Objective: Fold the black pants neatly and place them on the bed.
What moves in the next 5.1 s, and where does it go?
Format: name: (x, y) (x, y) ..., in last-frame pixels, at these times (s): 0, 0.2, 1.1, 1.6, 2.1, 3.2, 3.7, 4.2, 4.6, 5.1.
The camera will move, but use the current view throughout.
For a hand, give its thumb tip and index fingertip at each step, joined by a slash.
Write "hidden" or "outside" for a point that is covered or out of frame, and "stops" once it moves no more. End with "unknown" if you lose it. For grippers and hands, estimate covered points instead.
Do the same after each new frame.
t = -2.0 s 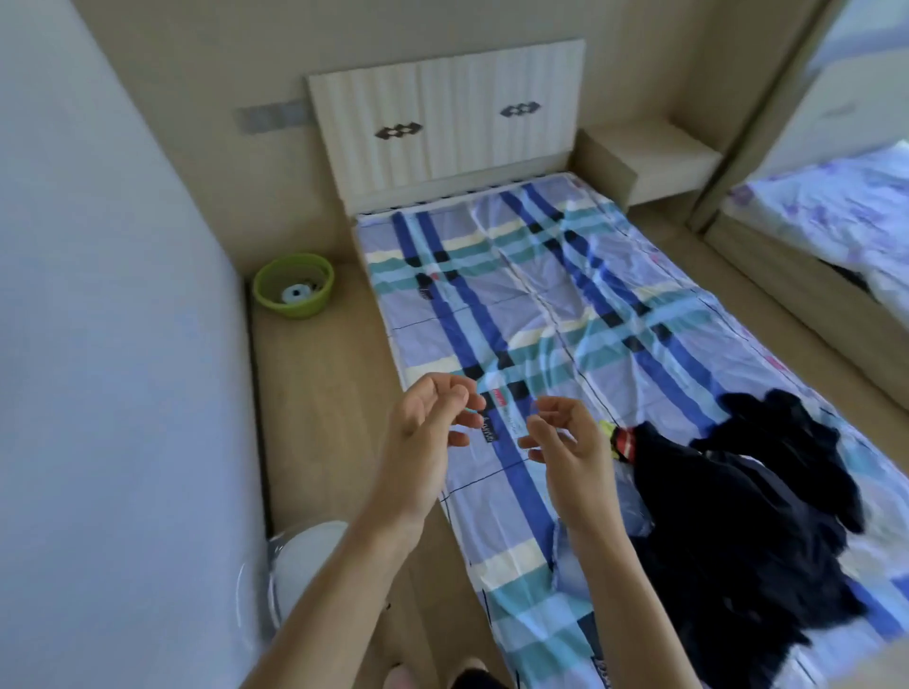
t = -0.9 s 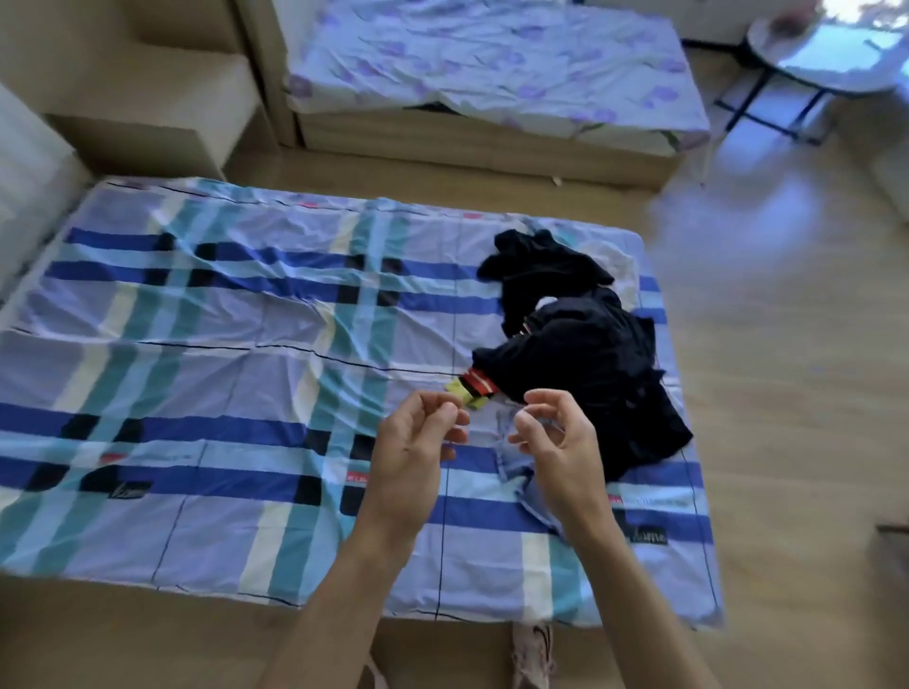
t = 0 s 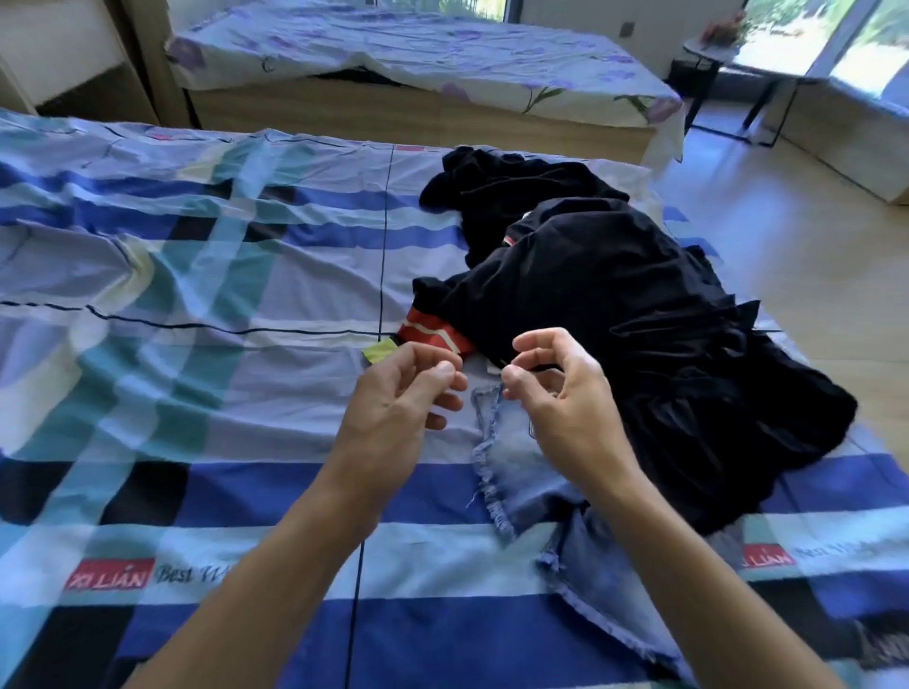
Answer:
black pants: (717, 419) (717, 419) (717, 419) (717, 419) (717, 419) (408, 451) (284, 523) (193, 350) hidden outside
left hand: (449, 361)/(460, 370) (474, 383)/(489, 390) (416, 563)/(449, 579) (565, 687)/(570, 653) (503, 606)/(526, 599) (350, 523)/(357, 534) (50, 543)/(54, 634) unknown
right hand: (506, 367)/(511, 350) (512, 379)/(518, 359) (523, 459)/(539, 430) (583, 478)/(601, 446) (625, 448)/(704, 391) (346, 641)/(317, 574) (369, 584)/(360, 529) (171, 292)/(22, 204) unknown

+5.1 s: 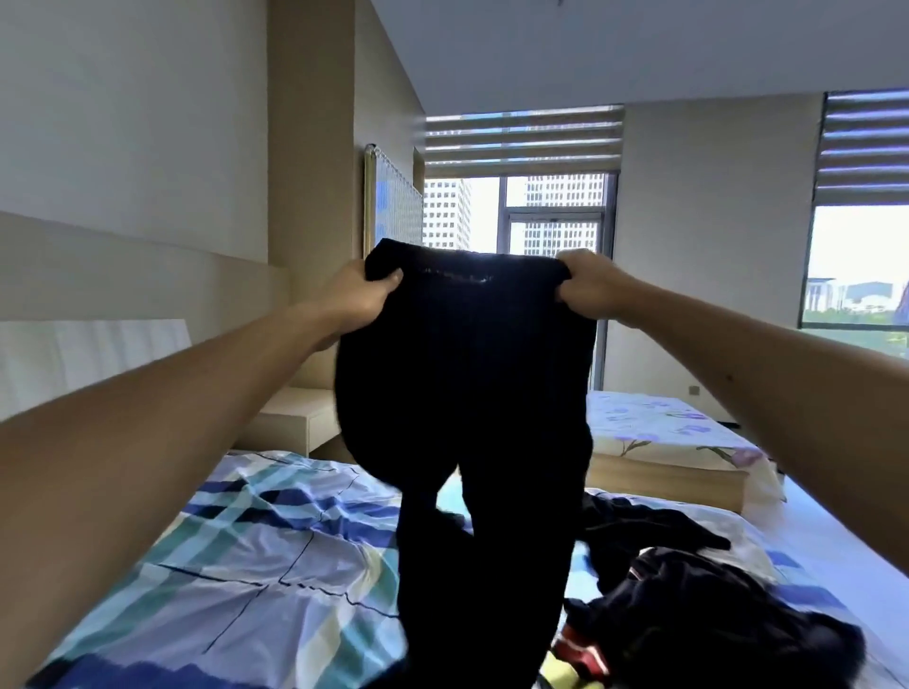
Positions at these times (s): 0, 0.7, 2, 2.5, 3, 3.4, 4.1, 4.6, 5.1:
black pants: (476, 426) (463, 615) (493, 643) (536, 632) (530, 613) outside outside outside outside
left hand: (402, 265)/(404, 268) (413, 462)/(400, 458) (512, 451)/(512, 448) (353, 423)/(344, 415) (281, 535)/(280, 541) outside outside outside outside
right hand: (569, 293)/(556, 295) (514, 451)/(528, 456) (493, 609)/(484, 588) (626, 629)/(621, 606) (535, 549)/(549, 532) outside outside outside outside

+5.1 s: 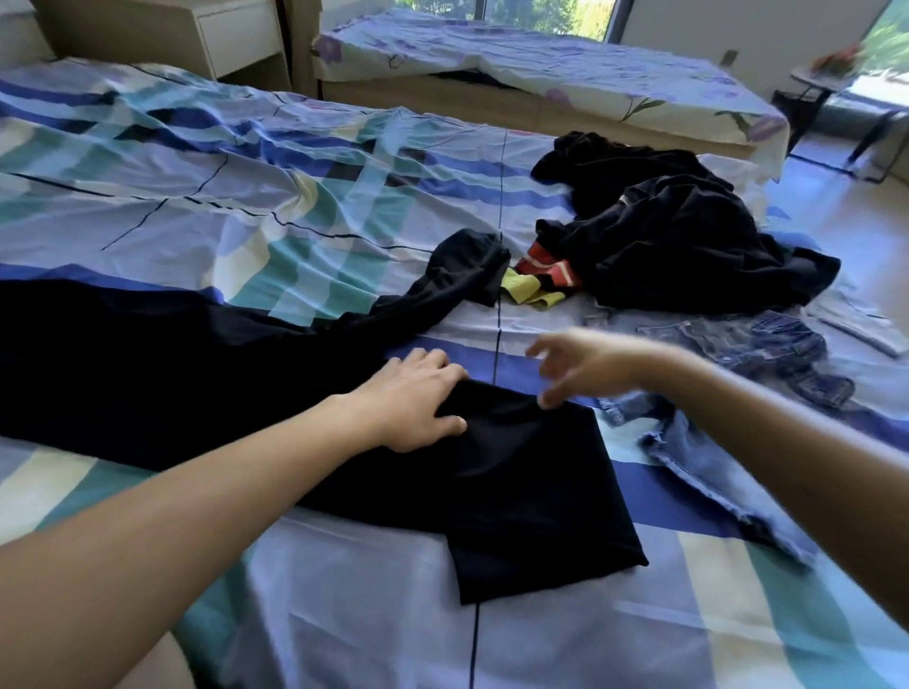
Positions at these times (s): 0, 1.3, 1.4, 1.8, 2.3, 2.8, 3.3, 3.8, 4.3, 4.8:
black pants: (263, 391) (399, 434) (410, 440) (379, 406) (395, 409) (377, 414) (353, 423) (370, 422) (386, 417) (408, 450)
left hand: (468, 421)/(468, 373) (469, 386)/(471, 361) (474, 401)/(480, 363) (508, 424)/(515, 383) (532, 449)/(525, 412) (553, 479)/(552, 417) (419, 345)/(425, 324) (419, 383)/(412, 348) (488, 357)/(470, 350) (519, 406)/(551, 417)
right hand: (538, 404)/(526, 358) (737, 432)/(710, 408) (759, 428)/(729, 398) (719, 403)/(731, 341) (746, 425)/(730, 354) (843, 507)/(770, 461) (605, 417)/(594, 361) (586, 412)/(581, 362) (567, 405)/(563, 366) (575, 355)/(567, 361)

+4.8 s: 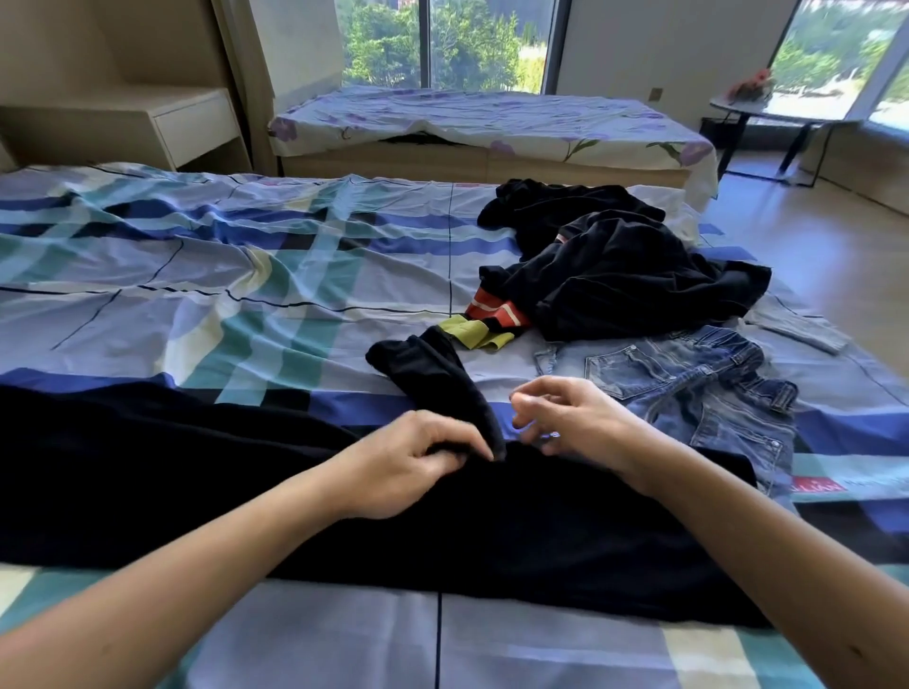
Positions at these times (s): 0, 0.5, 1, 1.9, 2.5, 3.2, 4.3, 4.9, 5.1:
black pants: (355, 519) (338, 489) (369, 504) (380, 485) (416, 499) (422, 501) (471, 476) (463, 480) (396, 514)
left hand: (461, 458)/(493, 465) (474, 567)/(507, 561) (449, 471)/(452, 441) (449, 512)/(492, 503) (481, 578)/(482, 520) (460, 596)/(475, 553) (633, 525)/(630, 456) (673, 418)/(660, 416) (588, 331)/(613, 380)
right hand: (512, 399)/(508, 405) (473, 430)/(468, 416) (669, 508)/(673, 483) (594, 405)/(588, 390) (735, 487)/(757, 490) (723, 513)/(765, 517) (857, 450)/(839, 443) (764, 398)/(757, 403) (581, 412)/(554, 380)

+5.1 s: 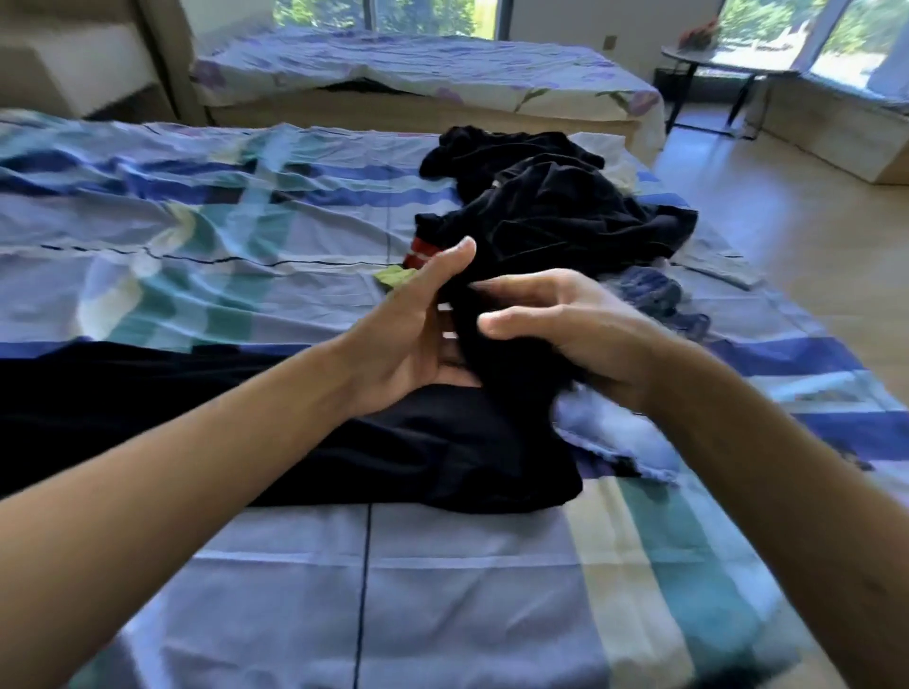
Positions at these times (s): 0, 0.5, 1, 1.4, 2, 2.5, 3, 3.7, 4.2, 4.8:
black pants: (298, 440) (178, 437) (181, 443) (190, 437) (189, 436) (162, 431) (136, 442) (138, 434) (390, 404) (368, 410)
left hand: (481, 253)/(515, 306) (238, 362)/(240, 363) (277, 357)/(257, 374) (219, 330)/(211, 363) (214, 334)/(207, 364) (211, 326)/(196, 342) (139, 356)/(121, 366) (272, 392)/(262, 371) (428, 435)/(406, 373) (248, 403)/(223, 358)
right hand: (477, 334)/(458, 308) (430, 364)/(440, 355) (443, 396)/(441, 368) (446, 329)/(456, 324) (440, 333)/(445, 352) (423, 386)/(443, 346) (356, 434)/(350, 383) (376, 418)/(348, 369) (614, 364)/(582, 333) (322, 453)/(323, 386)

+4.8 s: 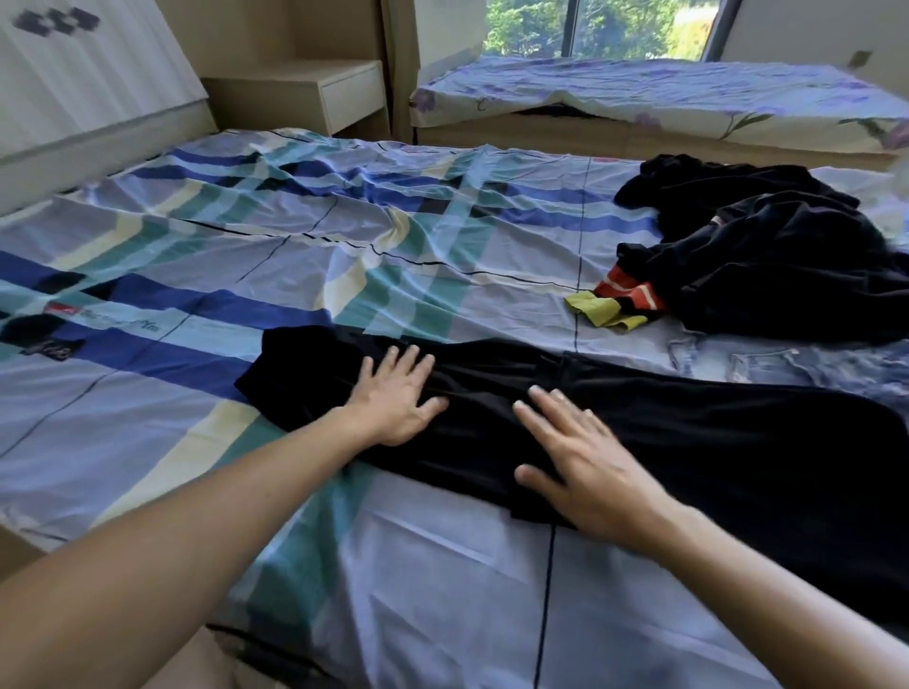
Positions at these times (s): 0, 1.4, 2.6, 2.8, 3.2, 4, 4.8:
black pants: (554, 433) (697, 454) (608, 465) (615, 474) (568, 462) (496, 455) (504, 450)
left hand: (444, 397)/(427, 351) (604, 395)/(624, 367) (508, 389)/(489, 316) (612, 477)/(622, 410) (631, 317)/(638, 363) (524, 434)/(551, 388) (479, 423)/(460, 361)
right hand: (514, 465)/(519, 399) (798, 375)/(785, 358) (767, 481)/(768, 481) (733, 468)/(732, 461) (620, 390)/(608, 371) (502, 462)/(539, 388) (547, 442)/(567, 392)

